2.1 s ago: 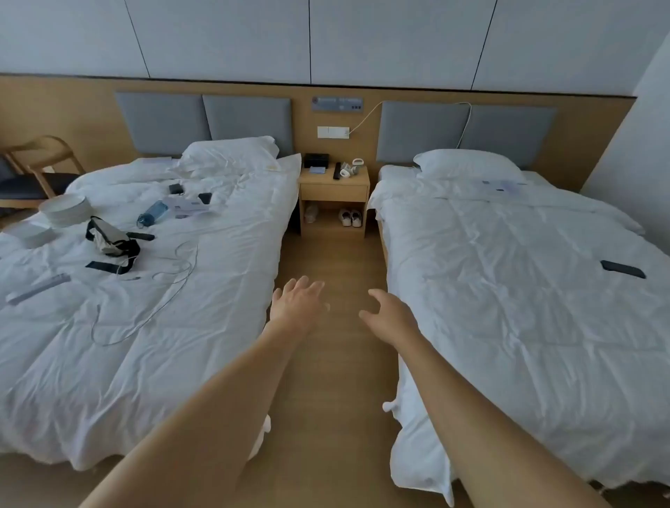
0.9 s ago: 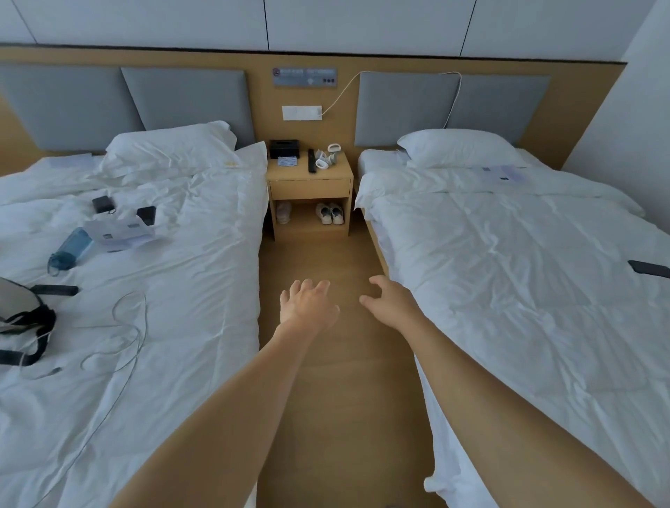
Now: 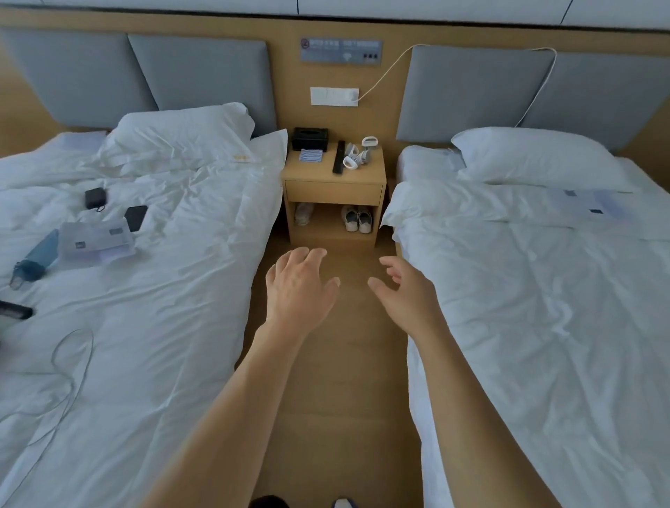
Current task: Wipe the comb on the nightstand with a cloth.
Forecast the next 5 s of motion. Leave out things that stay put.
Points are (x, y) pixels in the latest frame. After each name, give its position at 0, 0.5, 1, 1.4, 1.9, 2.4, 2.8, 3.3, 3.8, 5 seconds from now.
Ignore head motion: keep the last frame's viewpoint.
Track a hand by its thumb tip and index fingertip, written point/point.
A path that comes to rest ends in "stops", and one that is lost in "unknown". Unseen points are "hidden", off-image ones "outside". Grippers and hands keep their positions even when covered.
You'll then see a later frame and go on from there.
blue and white striped cloth: (311, 155) (311, 155) (311, 155) (311, 155) (311, 155) (311, 155) (311, 155) (311, 155) (311, 155) (325, 132)
white loop-handled brush: (351, 162) (351, 162) (351, 162) (351, 162) (351, 162) (351, 162) (351, 162) (351, 162) (351, 162) (344, 143)
left hand: (336, 275)/(322, 246) (334, 220)/(328, 196) (313, 164)/(312, 146) (316, 150)/(312, 135) (335, 118)/(332, 106) (340, 110)/(335, 101) (331, 107)/(328, 101) (325, 124)/(322, 122) (310, 148)/(302, 148) (321, 129)/(323, 131)
right hand: (373, 276)/(382, 255) (365, 221)/(374, 206) (336, 164)/(346, 154) (334, 147)/(341, 139) (346, 116)/(350, 111) (349, 111)/(352, 107) (340, 106)/(343, 105) (343, 127)/(345, 125) (347, 152)/(348, 149) (347, 139)/(346, 138)

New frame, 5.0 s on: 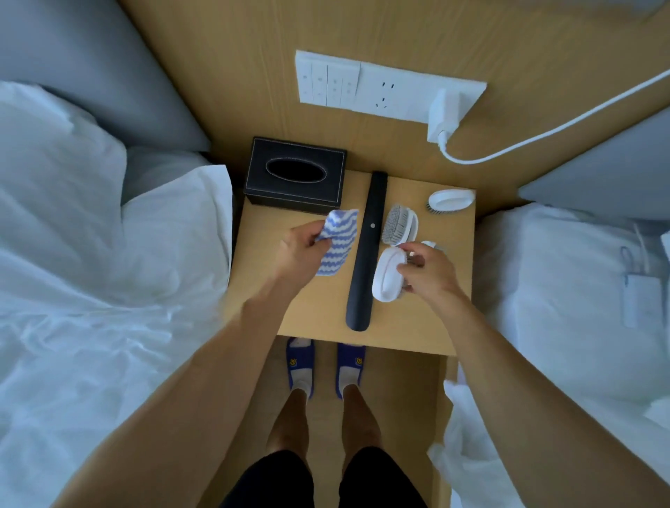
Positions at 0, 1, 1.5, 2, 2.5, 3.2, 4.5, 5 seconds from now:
blue and white striped cloth: (336, 241) (438, 219) (455, 168) (437, 122) outside outside hidden (473, 33)
white loop-handled brush: (389, 274) (453, 276) (498, 204) (480, 154) (474, 39) (521, 8) hidden hidden
left hand: (324, 240)/(332, 239) (409, 267)/(458, 242) (442, 206)/(513, 189) (391, 129)/(506, 155) (477, 49)/outside unknown
right hand: (401, 268)/(396, 248) (470, 247)/(458, 222) (506, 151)/(509, 126) (515, 87)/(513, 19) (518, 38)/outside unknown

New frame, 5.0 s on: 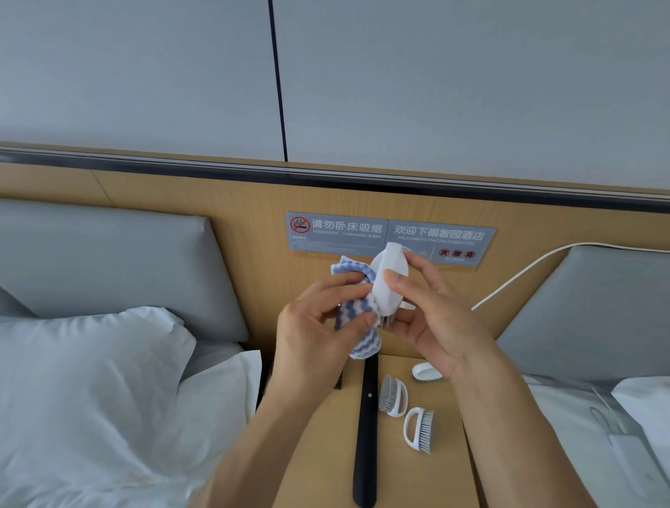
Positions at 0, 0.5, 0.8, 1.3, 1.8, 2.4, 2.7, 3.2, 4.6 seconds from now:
blue and white striped cloth: (356, 308) (340, 295) (356, 314) (334, 310) (328, 300) (312, 294) (306, 299) (309, 304) (224, 440)
white loop-handled brush: (388, 281) (377, 282) (387, 278) (371, 273) (369, 273) (354, 270) (355, 272) (345, 281) (267, 478)
left hand: (371, 318)/(370, 287) (372, 286)/(362, 280) (360, 300)/(365, 279) (349, 273)/(353, 274) (356, 281)/(351, 282) (333, 251)/(335, 269) (332, 248)/(329, 266) (321, 280)/(325, 276) (201, 428)/(221, 424)
right hand: (384, 280)/(386, 252) (380, 272)/(378, 253) (384, 288)/(391, 255) (366, 290)/(387, 234) (362, 285)/(386, 235) (357, 288)/(366, 215) (360, 286)/(370, 202) (347, 296)/(361, 254) (269, 487)/(276, 471)

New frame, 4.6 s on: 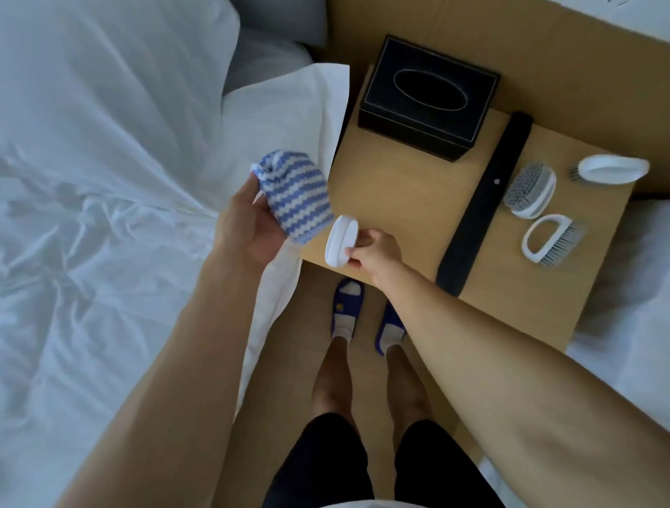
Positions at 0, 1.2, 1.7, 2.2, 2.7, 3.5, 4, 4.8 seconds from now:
blue and white striped cloth: (295, 196) (431, 194) (443, 212) (470, 209) (497, 187) outside outside hidden
white loop-handled brush: (552, 240) (552, 240) (551, 240) (563, 243) (605, 184) outside outside outside
left hand: (262, 173)/(290, 173) (417, 174)/(433, 174) (430, 201)/(438, 193) (460, 196)/(470, 188) (503, 152)/(507, 143) outside unknown
right hand: (344, 253)/(352, 237) (555, 240)/(589, 234) (552, 240)/(568, 234) (577, 247)/(586, 229) (612, 196)/(638, 137) outside outside outside

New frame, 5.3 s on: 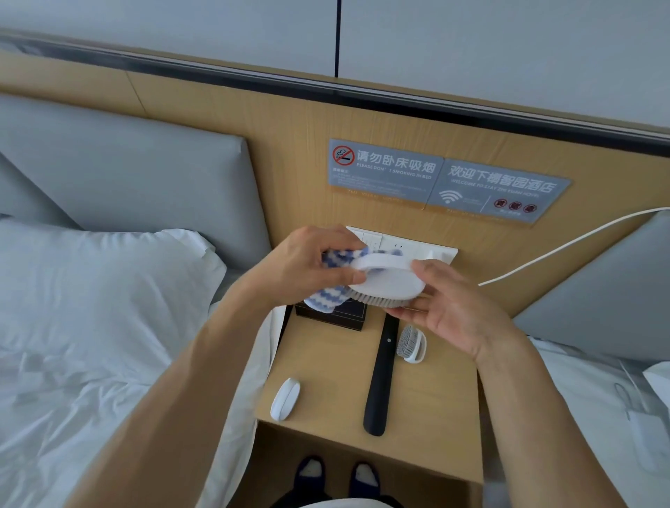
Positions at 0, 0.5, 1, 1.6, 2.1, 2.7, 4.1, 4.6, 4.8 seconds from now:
blue and white striped cloth: (335, 281) (374, 235) (379, 246) (376, 242) (372, 287) (372, 286) (365, 283) (352, 273) (353, 272)
white loop-handled brush: (385, 280) (385, 276) (404, 267) (393, 270) (399, 268) (398, 262) (390, 245) (395, 253) (396, 254)
left hand: (364, 274)/(364, 255) (374, 248)/(364, 255) (367, 281)/(394, 273) (367, 273)/(384, 275) (371, 295)/(379, 267) (385, 293)/(384, 262) (372, 261)/(370, 254) (365, 226)/(358, 248) (373, 220)/(365, 247)
right hand: (409, 268)/(403, 268) (391, 281)/(388, 240) (406, 266)/(399, 234) (394, 268)/(389, 232) (395, 262)/(396, 239) (391, 259)/(397, 232) (389, 265)/(399, 197) (395, 278)/(424, 189) (395, 273)/(424, 192)

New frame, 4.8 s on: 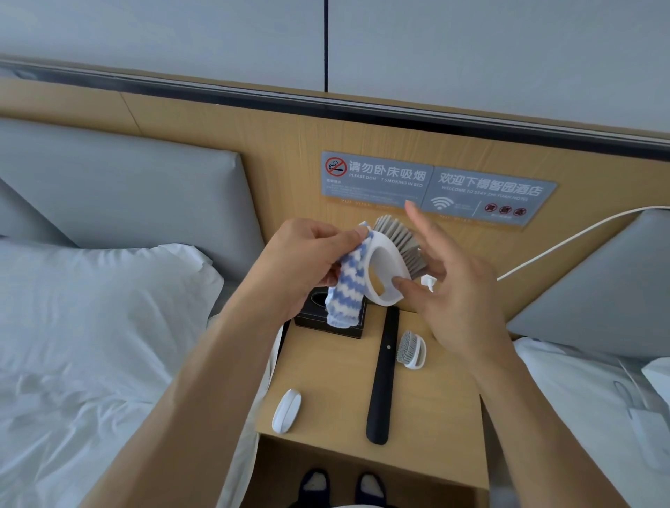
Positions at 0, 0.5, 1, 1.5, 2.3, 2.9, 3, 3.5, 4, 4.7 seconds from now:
blue and white striped cloth: (349, 281) (381, 277) (342, 290) (296, 321) (287, 366) (304, 365) (309, 364) (329, 362) (332, 343) (375, 272)
white loop-handled brush: (389, 262) (400, 247) (366, 305) (341, 366) (318, 417) (325, 416) stops
white loop-handled brush: (411, 350) (411, 350) (411, 350) (411, 350) (411, 350) (411, 350) (411, 350) (409, 352) (414, 352) (396, 304)
left hand: (366, 230)/(359, 256) (397, 296)/(393, 270) (336, 290)/(349, 270) (297, 323)/(294, 308) (285, 366)/(284, 354) (302, 365)/(302, 351) (307, 364)/(308, 350) (326, 367)/(327, 349) (330, 348)/(331, 332) (383, 271)/(382, 246)
right hand: (390, 280)/(414, 201) (406, 264)/(409, 230) (374, 312)/(371, 284) (346, 375)/(348, 360) (322, 427)/(331, 415) (362, 397)/(364, 389) (391, 383)/(392, 373) (424, 359)/(408, 341) (413, 354)/(420, 352) (400, 297)/(391, 269)

